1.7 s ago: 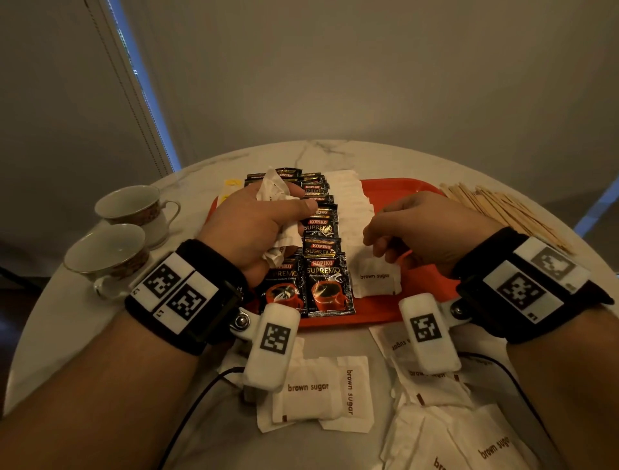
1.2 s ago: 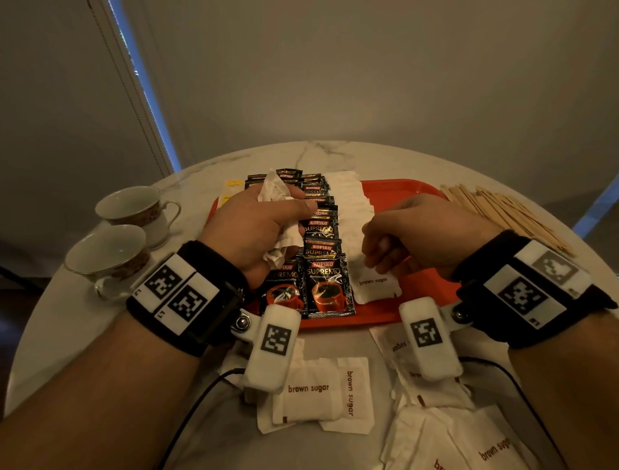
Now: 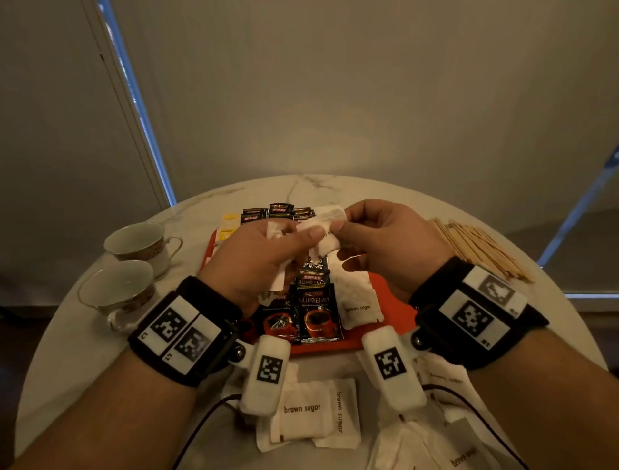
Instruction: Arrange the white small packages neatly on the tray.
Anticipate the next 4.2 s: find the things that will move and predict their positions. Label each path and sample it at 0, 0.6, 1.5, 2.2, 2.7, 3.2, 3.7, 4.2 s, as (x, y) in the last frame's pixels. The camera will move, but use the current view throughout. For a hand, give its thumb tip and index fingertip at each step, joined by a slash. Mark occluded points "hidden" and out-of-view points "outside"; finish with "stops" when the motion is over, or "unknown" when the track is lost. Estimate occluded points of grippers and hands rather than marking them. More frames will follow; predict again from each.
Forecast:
small bunch of white sugar packets: (278, 254) (267, 279) (262, 291) (267, 280) (275, 275) (269, 282) (254, 273) (246, 259)
white brown sugar packet: (323, 227) (367, 309) (362, 320) stops
white brown sugar packet: hidden hidden hidden hidden (285, 246) (307, 253) (340, 206) (360, 213)
left hand: (320, 229)/(314, 244) (300, 234)/(298, 236) (291, 241)/(293, 248) (269, 262)/(283, 250) (301, 257)/(287, 230) (292, 244)/(289, 246) (266, 246)/(271, 247) (247, 265)/(241, 233)
right hand: (333, 224)/(334, 227) (374, 311)/(382, 317) (375, 258)/(377, 260) (375, 230)/(371, 230) (296, 258)/(300, 252) (315, 256)/(314, 231) (345, 219)/(353, 208) (370, 211)/(372, 211)

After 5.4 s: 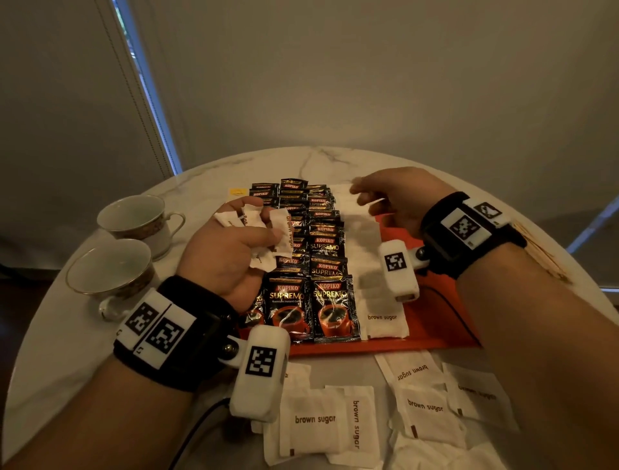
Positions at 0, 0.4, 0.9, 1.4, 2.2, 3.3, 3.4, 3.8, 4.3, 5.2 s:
small bunch of white sugar packets: (251, 233) (253, 240) (251, 245) (249, 246) (261, 266) (251, 254) (251, 254) (254, 248) (267, 261) (252, 255)
white brown sugar packet: (280, 229) (292, 240) (291, 282) (281, 283) (292, 212) (386, 200) (383, 198) (381, 200) hidden hidden
white brown sugar packet: hidden hidden hidden hidden hidden hidden hidden hidden (290, 231) (297, 203)
left hand: (279, 238)/(267, 202) (282, 223)/(267, 205) (261, 213)/(255, 205) (255, 217)/(249, 205) (290, 228)/(283, 220) (264, 211)/(261, 210) (264, 212)/(261, 211) (258, 228)/(264, 217) (286, 222)/(280, 216) (292, 232)/(290, 218)
right hand: (353, 184)/(352, 194) (295, 239)/(304, 235) (292, 261)/(285, 249) (286, 279)/(285, 272) (298, 213)/(297, 178) (398, 201)/(401, 206) (396, 204)/(398, 210) (387, 201)/(386, 206) (315, 193)/(313, 198) (295, 214)/(287, 204)

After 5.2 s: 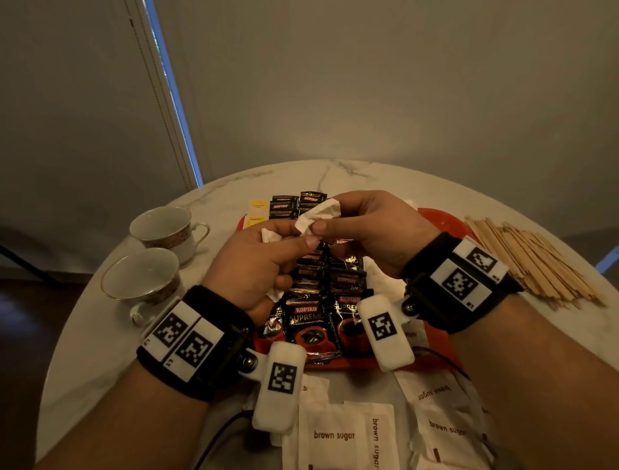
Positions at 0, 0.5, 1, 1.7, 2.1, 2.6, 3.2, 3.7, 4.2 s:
small bunch of white sugar packets: (274, 266) (272, 274) (265, 267) (268, 266) (280, 267) (282, 278) (275, 278) (272, 274) (272, 268)
white brown sugar packet: (318, 216) (313, 224) (397, 190) (403, 219) (403, 219) (403, 219) (403, 219) (403, 219) hidden
white brown sugar packet: hidden hidden hidden hidden hidden (308, 235) (313, 230) (402, 197) (405, 220)
left hand: (313, 244)/(311, 231) (293, 217)/(301, 220) (280, 212)/(289, 220) (284, 224)/(281, 221) (276, 265)/(268, 233) (314, 237)/(303, 222) (303, 230)/(304, 223) (284, 238)/(284, 221) (279, 243)/(281, 225)
right hand: (316, 227)/(308, 217) (323, 200)/(319, 211) (408, 197)/(410, 189) (422, 211)/(424, 214) (406, 223)/(400, 227) (309, 237)/(314, 233) (315, 220)/(317, 221) (411, 203)/(412, 202) (414, 223)/(415, 228)

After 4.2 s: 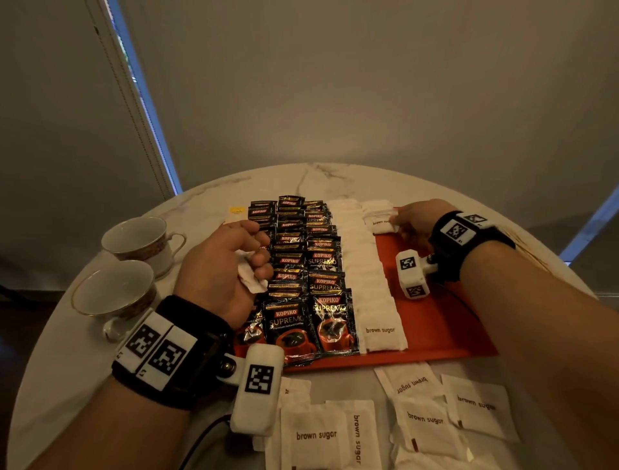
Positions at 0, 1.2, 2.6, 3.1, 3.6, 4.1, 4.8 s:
white brown sugar packet: hidden (290, 236) (291, 231) (395, 208) (387, 227) (382, 225) (387, 228)
left hand: (257, 249)/(257, 231) (271, 231)/(264, 224) (279, 248)/(274, 215) (271, 246)/(265, 215) (266, 249)/(261, 221) (273, 244)/(270, 223) (294, 353)/(294, 341)
right hand: (390, 222)/(392, 227) (291, 242)/(295, 238) (309, 226)/(305, 222) (414, 212)/(409, 209) (403, 233)/(400, 234) (386, 222)/(382, 224) (379, 363)/(387, 358)

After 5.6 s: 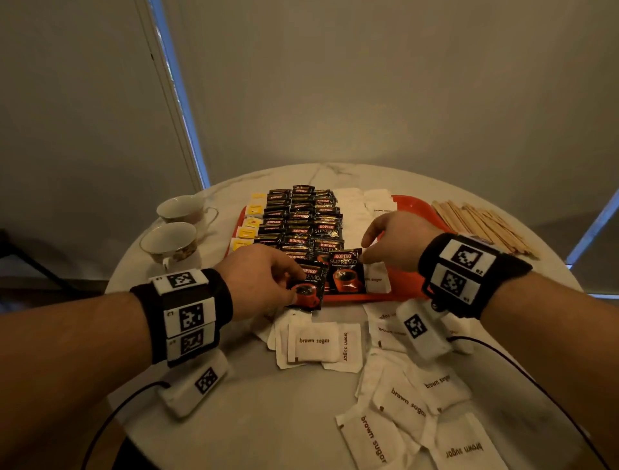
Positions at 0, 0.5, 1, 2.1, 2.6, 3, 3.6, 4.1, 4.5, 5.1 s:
black Kopiko coffee sachet: (307, 286) (303, 282) (298, 277) (292, 269) stops
black Kopiko coffee sachet: (344, 271) (335, 272) (329, 273) stops
large bunch of white sugar packets: (313, 342) (313, 342) (313, 342) (299, 327) (279, 303) (272, 273) (317, 222) (297, 192) (291, 190) (290, 193)
handful of white sugar packets: (395, 402) (395, 402) (395, 402) (343, 365) (332, 322) (321, 280) hidden hidden hidden hidden
white brown sugar packet: hidden hidden hidden hidden hidden hidden hidden (338, 191) (326, 194) (334, 196)
left hand: (303, 294)/(308, 276) (297, 282)/(314, 266) (301, 284)/(301, 268) (327, 349)/(280, 344) (284, 331)/(286, 296) (274, 286)/(289, 266) (323, 213)/(328, 213) (304, 182)/(304, 182) (303, 173)/(302, 176) (302, 190)/(299, 183)
right hand: (359, 254)/(364, 247) (346, 261)/(351, 251) (339, 261)/(345, 251) (354, 423)/(336, 330) (335, 334)/(333, 305) (333, 282)/(321, 269) (327, 224)/(316, 209) (345, 193)/(342, 169) (332, 195)/(330, 177) (337, 200)/(335, 171)

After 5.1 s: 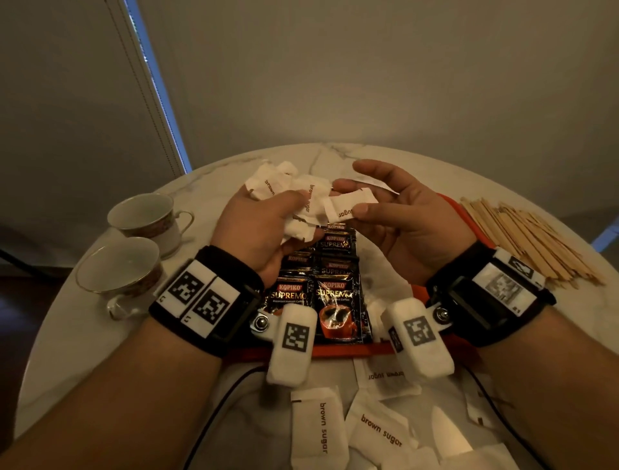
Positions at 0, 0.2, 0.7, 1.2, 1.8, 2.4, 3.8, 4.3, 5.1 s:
large bunch of white sugar packets: (288, 196) (303, 198) (299, 194) (299, 194) (282, 191) (283, 189) (306, 199) (306, 203) (291, 198)
white brown sugar packet: (350, 205) (357, 208) (350, 205) (345, 220) (415, 214) (405, 216) hidden hidden hidden
white brown sugar packet: hidden hidden hidden hidden (296, 183) (297, 183) (333, 190) (361, 199) (414, 219)
left hand: (306, 194)/(300, 182) (340, 210)/(318, 188) (325, 208)/(311, 185) (330, 214)/(312, 186) (309, 197)/(296, 182) (310, 199)/(301, 184) (331, 199)/(332, 186) (342, 200)/(331, 189) (318, 196)/(304, 190)
right hand: (356, 213)/(352, 168) (354, 218)/(359, 181) (355, 204)/(360, 199) (348, 212)/(348, 210) (427, 212)/(429, 214) (414, 216)/(413, 221) (333, 191)/(339, 198) (357, 174)/(356, 174) (424, 215)/(423, 218)

